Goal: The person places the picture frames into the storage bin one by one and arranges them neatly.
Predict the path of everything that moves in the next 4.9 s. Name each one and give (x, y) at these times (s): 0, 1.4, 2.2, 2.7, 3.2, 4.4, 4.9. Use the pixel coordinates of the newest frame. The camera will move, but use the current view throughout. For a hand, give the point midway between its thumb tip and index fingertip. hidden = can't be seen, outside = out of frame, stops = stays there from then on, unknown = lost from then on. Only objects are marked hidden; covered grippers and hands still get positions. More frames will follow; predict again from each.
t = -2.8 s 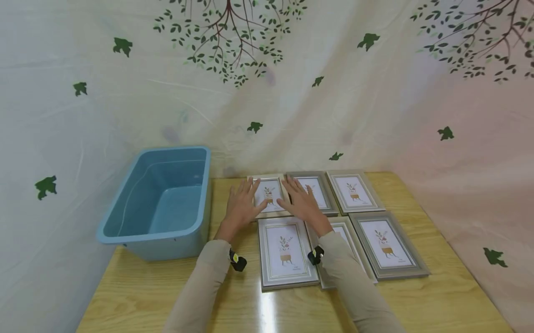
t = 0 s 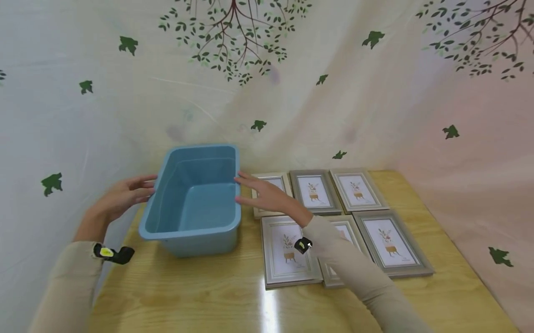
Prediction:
blue plastic storage bin: (196, 199) (212, 200) stops
left hand: (159, 183) (177, 178) stops
right hand: (235, 188) (259, 186) (345, 161) (363, 171) (370, 179) (371, 188) (369, 188)

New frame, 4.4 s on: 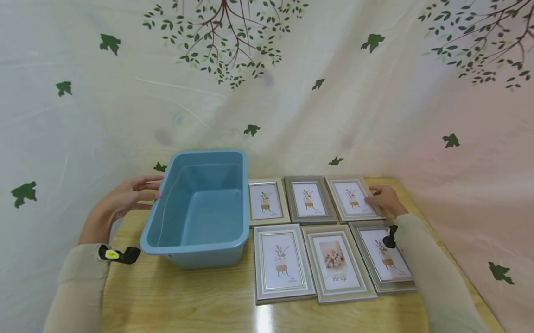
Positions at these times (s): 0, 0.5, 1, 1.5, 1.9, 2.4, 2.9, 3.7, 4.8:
cream picture frame with plant print: (352, 198) (350, 198) (351, 196) (352, 194) (351, 191) (351, 190) (352, 187) (340, 181) (310, 159)
right hand: (368, 194) (366, 195) (367, 189) (368, 180) (366, 176) (366, 174) (368, 170) (361, 166) (335, 144)

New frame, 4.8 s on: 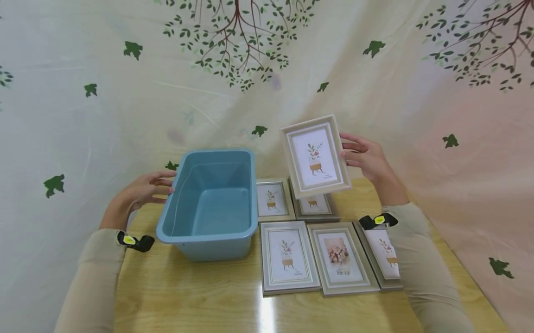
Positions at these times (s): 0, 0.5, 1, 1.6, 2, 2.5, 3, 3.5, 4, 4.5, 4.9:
cream picture frame with plant print: (315, 156) (294, 148) (274, 145) (249, 144) (232, 145) (222, 151) (217, 159) (218, 162) (215, 164) (216, 168) (217, 175)
right hand: (339, 143) (320, 134) (302, 130) (276, 128) (258, 131) (243, 136) (234, 144) (233, 148) (232, 152) (232, 159) (231, 160)

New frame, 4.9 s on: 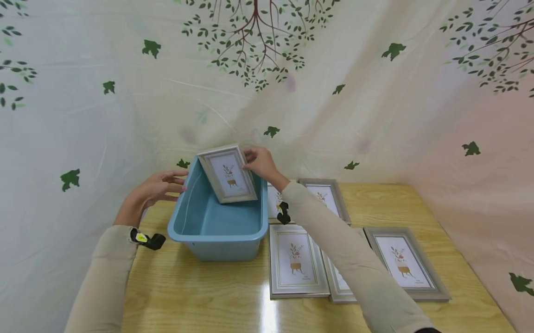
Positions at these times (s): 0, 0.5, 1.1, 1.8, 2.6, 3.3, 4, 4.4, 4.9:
right hand: (243, 160) (243, 153) (250, 151) (249, 155) (250, 153) (251, 151) (254, 148) (269, 146) (305, 157)

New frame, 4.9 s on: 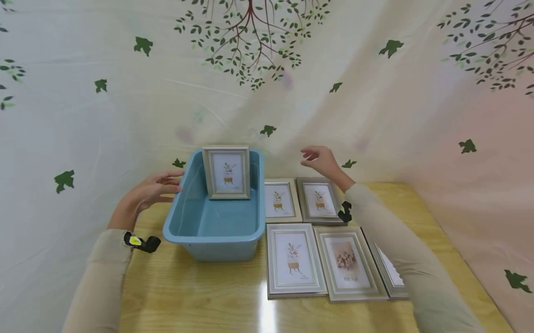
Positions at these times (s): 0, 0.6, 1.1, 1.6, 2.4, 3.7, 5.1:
right hand: (302, 157) (334, 175) (340, 189) (338, 193) (337, 195) (336, 191) (337, 182)

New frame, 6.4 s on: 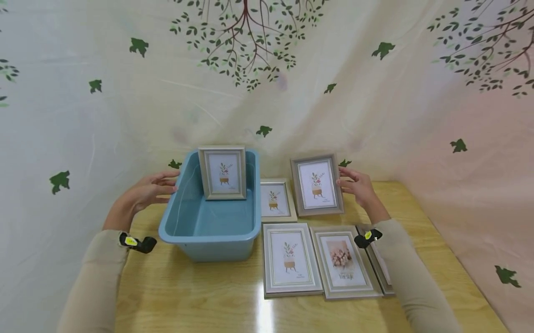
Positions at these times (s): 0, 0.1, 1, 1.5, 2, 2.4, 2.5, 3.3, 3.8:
gray picture frame with plant print: (317, 185) (317, 184) (314, 168) (302, 155) (289, 145) (275, 138) (271, 137) (232, 148) (221, 153)
right hand: (338, 174) (337, 173) (338, 160) (327, 145) (316, 136) (303, 130) (299, 129) (260, 137) (247, 141)

